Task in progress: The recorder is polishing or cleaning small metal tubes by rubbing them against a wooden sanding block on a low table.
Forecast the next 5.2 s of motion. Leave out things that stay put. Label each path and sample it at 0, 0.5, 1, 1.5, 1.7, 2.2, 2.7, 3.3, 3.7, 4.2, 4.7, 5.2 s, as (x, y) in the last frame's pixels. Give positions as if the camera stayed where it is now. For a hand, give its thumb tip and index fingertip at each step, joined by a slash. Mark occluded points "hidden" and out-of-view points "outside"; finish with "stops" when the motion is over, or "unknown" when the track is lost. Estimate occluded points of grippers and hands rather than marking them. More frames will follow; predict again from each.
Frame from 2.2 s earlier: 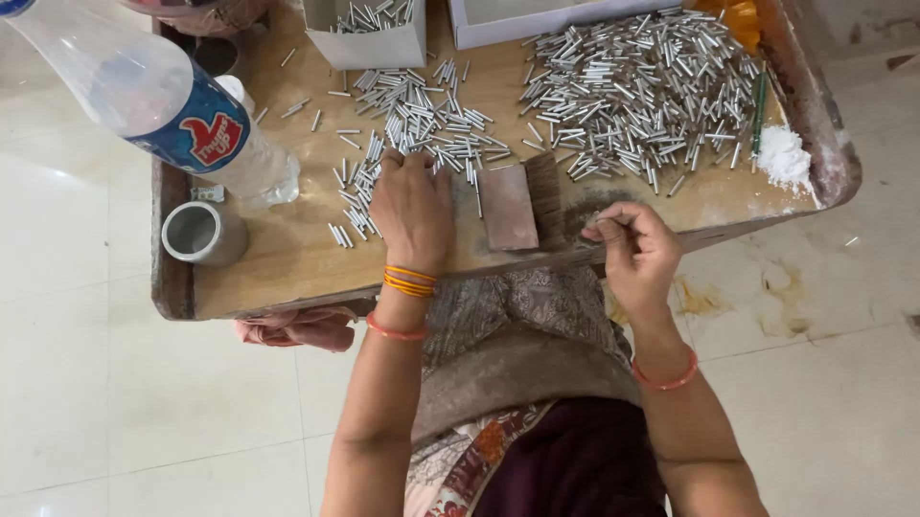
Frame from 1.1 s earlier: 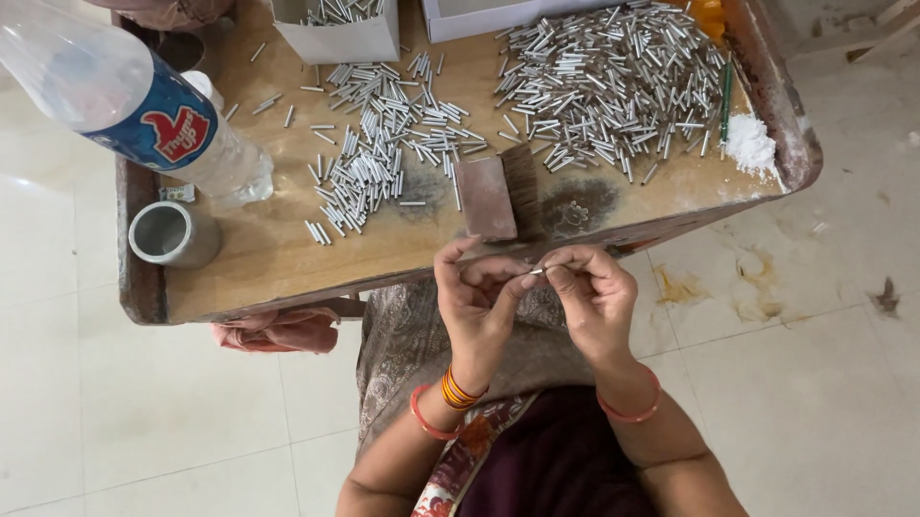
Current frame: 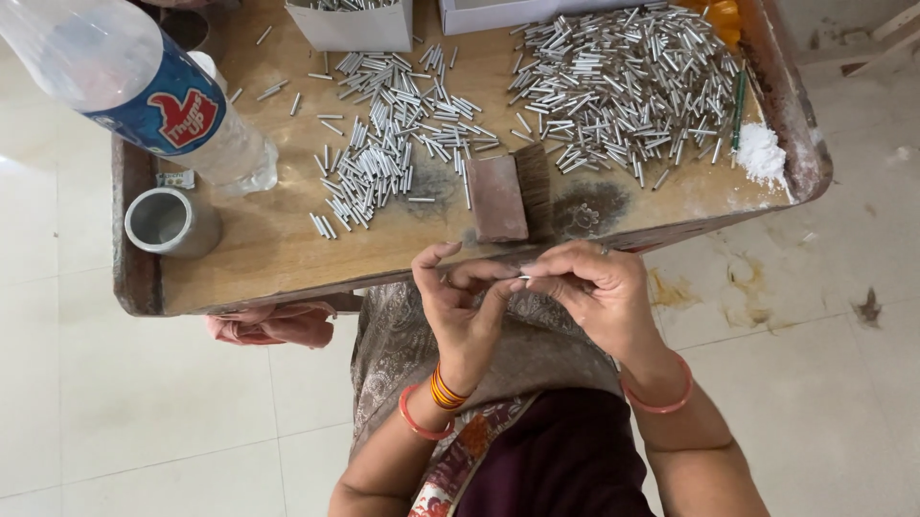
small silver metal tube: (421, 200) (421, 200) (421, 200) (421, 200) (421, 200) (421, 200) (421, 200) (421, 200) (421, 200) (424, 198) (537, 257) (535, 263)
left hand: (511, 280)/(458, 246) (507, 279)/(458, 245) (515, 268)/(485, 243) (543, 238)/(528, 184) (511, 239)/(515, 209) (541, 235)/(543, 211) (541, 237)/(537, 209) (554, 276)/(537, 225) (537, 267)/(515, 228) (445, 210)/(443, 204) (526, 261)/(527, 252) (530, 267)/(475, 228)
right hand: (533, 282)/(533, 270) (523, 285)/(520, 273) (553, 258)/(550, 248) (603, 219)/(600, 157) (567, 245)/(567, 229) (554, 240)/(557, 220) (593, 234)/(594, 221) (578, 265)/(586, 250) (546, 290)/(561, 261) (586, 211)/(587, 207) (562, 255)/(559, 252) (549, 259)/(552, 254)

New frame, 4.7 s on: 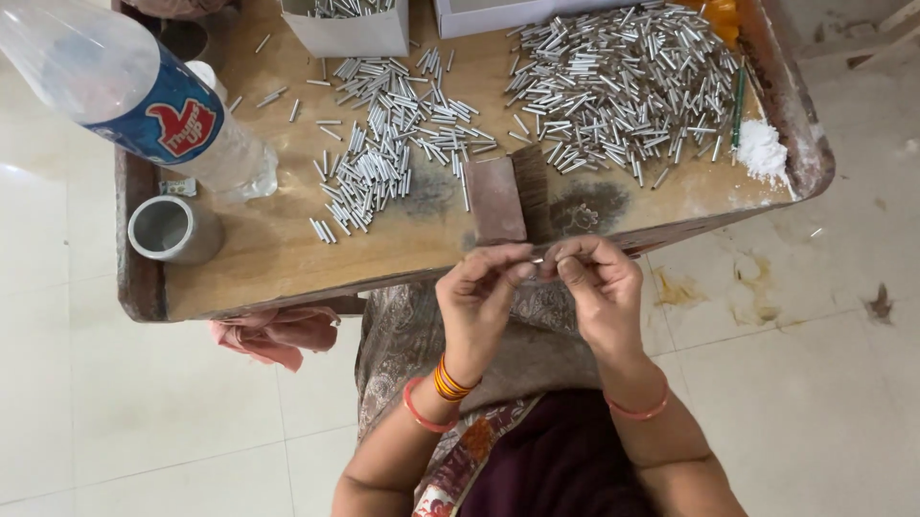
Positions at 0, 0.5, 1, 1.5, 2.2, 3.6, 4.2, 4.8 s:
small silver metal tube: (536, 261) (535, 268) (524, 275) (521, 284) (526, 296) hidden hidden hidden
left hand: (525, 266)/(526, 257) (528, 272)/(472, 233) (508, 273)/(464, 251) (513, 287)/(458, 253) (519, 290)/(478, 257) (535, 241)/(532, 220) (531, 255)/(519, 209) (549, 273)/(520, 225)
right hand: (561, 260)/(558, 257) (548, 264)/(550, 259) (537, 279)/(537, 266) (534, 289)/(530, 278) (524, 299)/(526, 279) (546, 238)/(551, 224) (571, 252)/(575, 219) (563, 280)/(569, 273)

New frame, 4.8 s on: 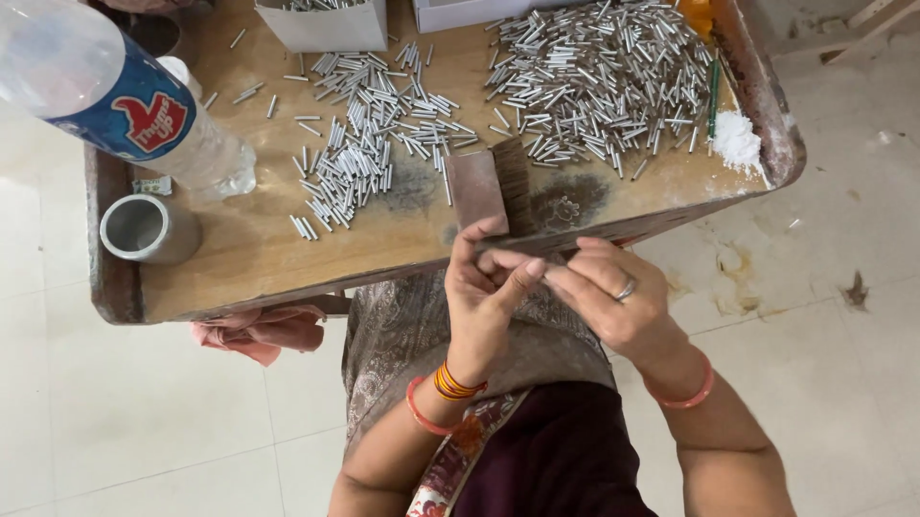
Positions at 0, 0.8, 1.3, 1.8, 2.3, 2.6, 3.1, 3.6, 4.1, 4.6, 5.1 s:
small silver metal tube: hidden hidden (507, 256) (512, 272) (505, 274) (502, 277) (503, 278) hidden hidden hidden hidden
left hand: (535, 268)/(503, 222) (399, 179)/(386, 181) (494, 267)/(492, 254) (507, 278)/(453, 239) (490, 272)/(444, 252) (489, 276)/(437, 250) (500, 277)/(450, 250) (523, 238)/(504, 183) (520, 219)/(518, 191) (521, 219)/(515, 204) (511, 272)/(492, 251)
right hand: (549, 275)/(554, 267) (570, 207)/(570, 205) (544, 257)/(541, 254) (527, 269)/(527, 263) (514, 285)/(510, 265) (511, 283)/(509, 269) (520, 276)/(513, 269) (580, 221)/(575, 165) (533, 213)/(533, 201) (554, 211)/(558, 204) (560, 240)/(564, 232)

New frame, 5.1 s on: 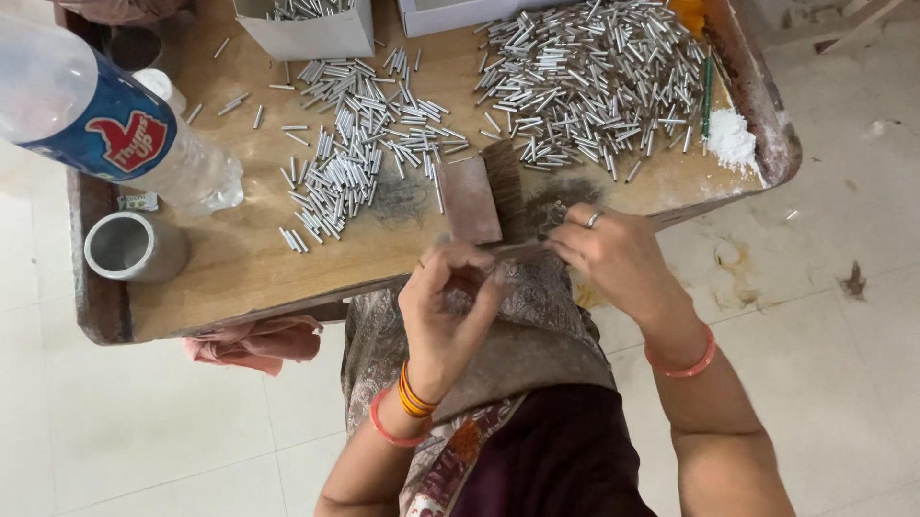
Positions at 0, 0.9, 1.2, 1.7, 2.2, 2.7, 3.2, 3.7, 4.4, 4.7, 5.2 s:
small silver metal tube: hidden hidden hidden (508, 268) (511, 280) (499, 283) (495, 294) (496, 301) hidden hidden hidden
left hand: (502, 281)/(483, 261) (499, 284)/(476, 254) (379, 203)/(365, 194) (494, 277)/(494, 267) (505, 284)/(449, 249) (488, 284)/(440, 260) (491, 295)/(437, 261) (491, 291)/(447, 258) (499, 254)/(479, 216) (509, 230)/(505, 199) (515, 228)/(508, 214)
right hand: (554, 246)/(557, 238) (526, 277)/(524, 276) (554, 222)/(555, 220) (536, 268)/(535, 263) (522, 277)/(524, 272) (508, 290)/(505, 276) (507, 306)/(506, 290) (507, 294)/(499, 280) (551, 228)/(543, 188) (527, 228)/(520, 211) (524, 235)/(531, 216)

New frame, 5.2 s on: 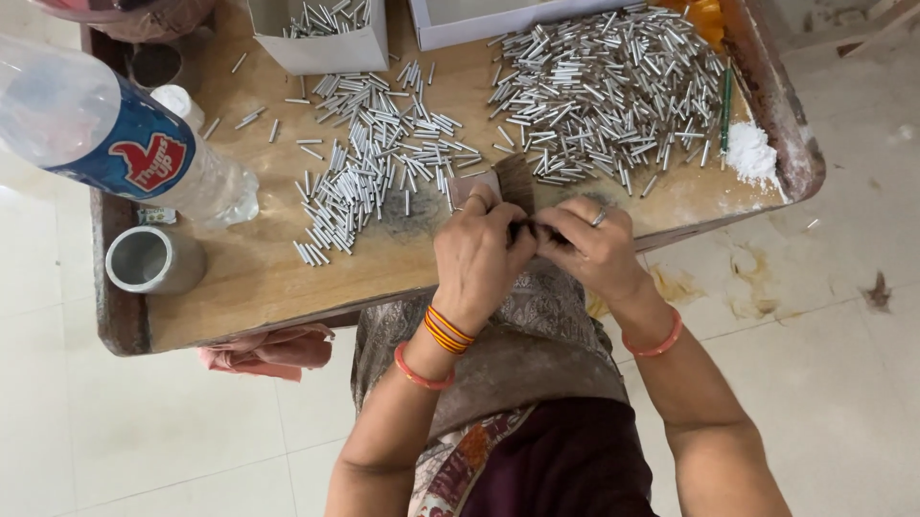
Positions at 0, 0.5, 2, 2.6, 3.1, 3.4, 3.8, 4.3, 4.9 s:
small silver metal tube: (407, 204) (407, 204) hidden (518, 287) (509, 292) (509, 294) (504, 304) (491, 295) hidden
left hand: (527, 229)/(521, 215) (532, 260)/(509, 211) (426, 217)/(425, 215) (513, 292)/(456, 255) (494, 289)/(447, 272) (494, 292)/(440, 270) (494, 301)/(437, 270) (484, 297)/(436, 264) (521, 261)/(497, 201)
right hand: (536, 236)/(544, 217) (568, 250)/(569, 223) (559, 232)/(560, 228) (532, 282)/(534, 277) (523, 303)/(520, 276) (519, 299)/(516, 284) (519, 307)/(518, 295) (501, 310)/(532, 259) (590, 227)/(584, 173)

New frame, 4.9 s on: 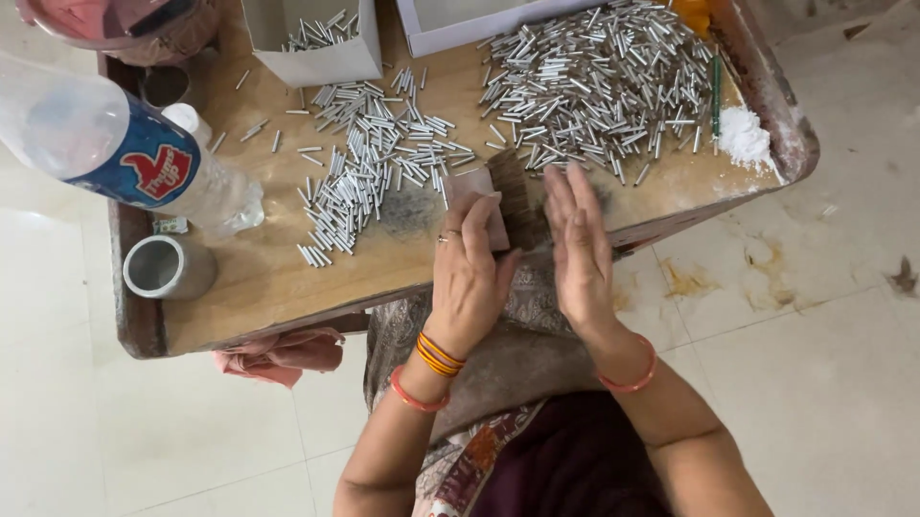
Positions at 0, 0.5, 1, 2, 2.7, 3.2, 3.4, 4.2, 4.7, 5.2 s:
small silver metal tube: hidden hidden hidden hidden hidden hidden hidden (526, 280) (514, 281) (503, 289)
left hand: (516, 253)/(489, 194) (513, 244)/(510, 212) (524, 238)/(517, 217) (537, 289)/(506, 229) (497, 288)/(482, 264) (408, 202)/(397, 200) (406, 213)/(398, 217) (519, 286)/(469, 243) (500, 281)/(446, 254) (502, 291)/(437, 253)
right hand: (581, 216)/(574, 165) (536, 240)/(531, 222) (531, 232)/(533, 219) (546, 278)/(552, 269) (537, 270)/(535, 268) (559, 219)/(560, 217) (554, 219)/(554, 218) (542, 274)/(541, 271) (525, 299)/(523, 245) (518, 296)/(516, 284)

